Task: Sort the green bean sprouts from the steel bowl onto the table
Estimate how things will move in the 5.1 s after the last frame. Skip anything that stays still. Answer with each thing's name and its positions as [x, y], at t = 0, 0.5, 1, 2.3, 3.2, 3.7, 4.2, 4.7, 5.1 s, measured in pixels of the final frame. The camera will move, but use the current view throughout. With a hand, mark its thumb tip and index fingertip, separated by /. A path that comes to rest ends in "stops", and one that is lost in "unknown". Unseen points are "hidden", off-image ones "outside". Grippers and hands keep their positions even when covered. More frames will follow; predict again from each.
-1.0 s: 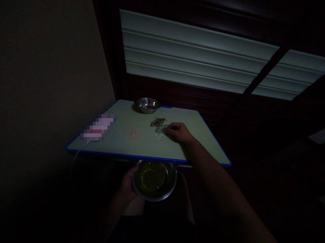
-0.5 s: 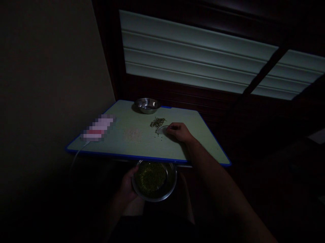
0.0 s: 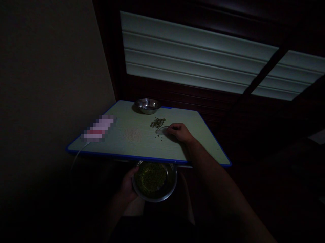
small clear plastic scraper: [163, 130] [159, 133] [163, 132] [152, 144] [163, 123] [162, 127] [162, 128] stops
right hand: [167, 130]/[167, 132] [163, 133]/[164, 134] [168, 135]/[168, 131] [159, 147]/[159, 144] [169, 126]/[167, 125] [165, 128]/[165, 127] stops

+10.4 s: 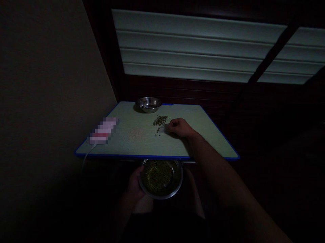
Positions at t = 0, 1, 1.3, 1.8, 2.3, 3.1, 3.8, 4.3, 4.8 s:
small clear plastic scraper: [164, 128] [157, 131] [156, 135] [154, 140] [153, 146] [153, 150] [166, 121] [161, 127] [164, 127]
right hand: [167, 130]/[170, 130] [161, 131]/[164, 132] [160, 136]/[163, 135] [160, 141]/[159, 140] [161, 149]/[159, 147] [161, 154]/[160, 151] [170, 123]/[170, 123] [166, 128]/[167, 127] [167, 128]/[169, 127]

